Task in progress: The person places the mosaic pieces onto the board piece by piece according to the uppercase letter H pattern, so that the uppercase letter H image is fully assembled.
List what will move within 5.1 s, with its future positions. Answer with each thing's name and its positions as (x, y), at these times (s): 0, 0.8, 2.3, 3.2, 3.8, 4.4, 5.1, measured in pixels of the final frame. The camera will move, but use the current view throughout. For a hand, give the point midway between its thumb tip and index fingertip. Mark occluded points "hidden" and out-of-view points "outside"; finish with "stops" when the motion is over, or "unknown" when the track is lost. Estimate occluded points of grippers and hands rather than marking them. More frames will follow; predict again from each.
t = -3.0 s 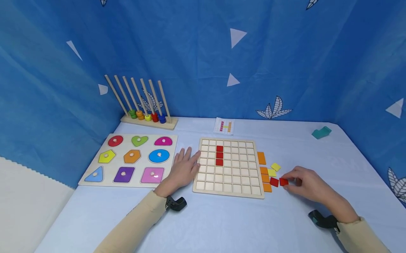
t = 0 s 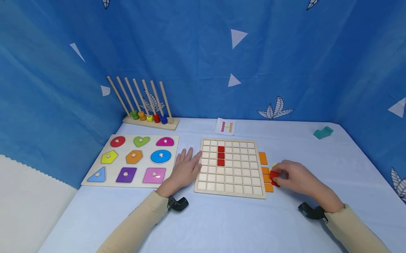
red square tile: (274, 174) (246, 170) (220, 169) stops
right hand: (273, 179) (245, 173) (220, 172) (232, 169) (260, 171) (274, 176) (277, 183)

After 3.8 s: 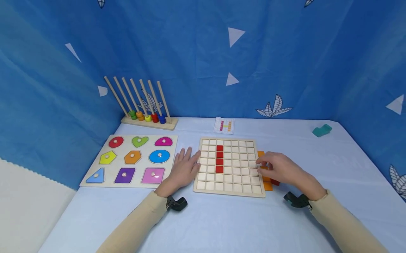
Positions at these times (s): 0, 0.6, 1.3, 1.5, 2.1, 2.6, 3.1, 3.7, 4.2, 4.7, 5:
red square tile: (275, 182) (275, 182) (275, 182) (275, 180) (275, 180) (277, 179) (277, 179) (277, 178) (276, 177) (274, 176) (263, 174)
right hand: (258, 170) (273, 175) (275, 182) (275, 184) (275, 185) (277, 184) (276, 184) (277, 182) (276, 182) (273, 182) (261, 178)

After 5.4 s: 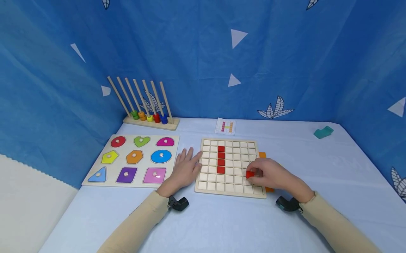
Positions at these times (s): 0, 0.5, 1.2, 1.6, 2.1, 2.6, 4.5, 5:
red square tile: (250, 174) (236, 175) (223, 175) stops
right hand: (249, 179) (235, 180) (222, 179) (221, 180) (220, 181) (224, 179) (276, 167) (278, 168)

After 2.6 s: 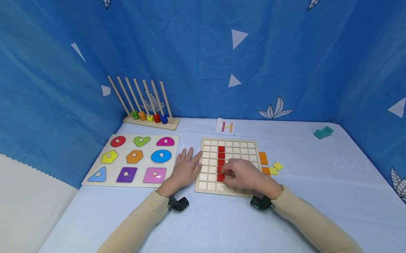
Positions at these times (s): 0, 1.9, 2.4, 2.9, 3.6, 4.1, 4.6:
right hand: (224, 179) (276, 167) stops

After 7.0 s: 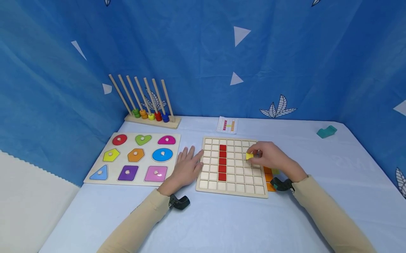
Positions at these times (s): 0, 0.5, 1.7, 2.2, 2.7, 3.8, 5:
yellow square tile: (249, 156) (236, 158) (231, 161) stops
right hand: (249, 159) (235, 161) (231, 163) (241, 163) (261, 163) (275, 171) (276, 173)

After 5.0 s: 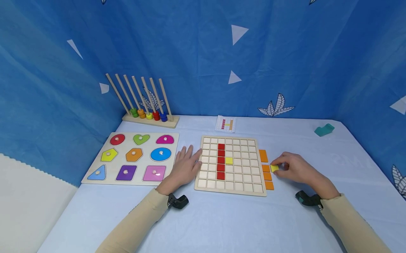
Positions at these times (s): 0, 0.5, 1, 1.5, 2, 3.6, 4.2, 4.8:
yellow square tile: (275, 168) (275, 167) (276, 167) (274, 166) (261, 161) (237, 160) stops
right hand: (274, 171) (274, 171) (274, 171) (273, 169) (260, 164) (236, 162) stops

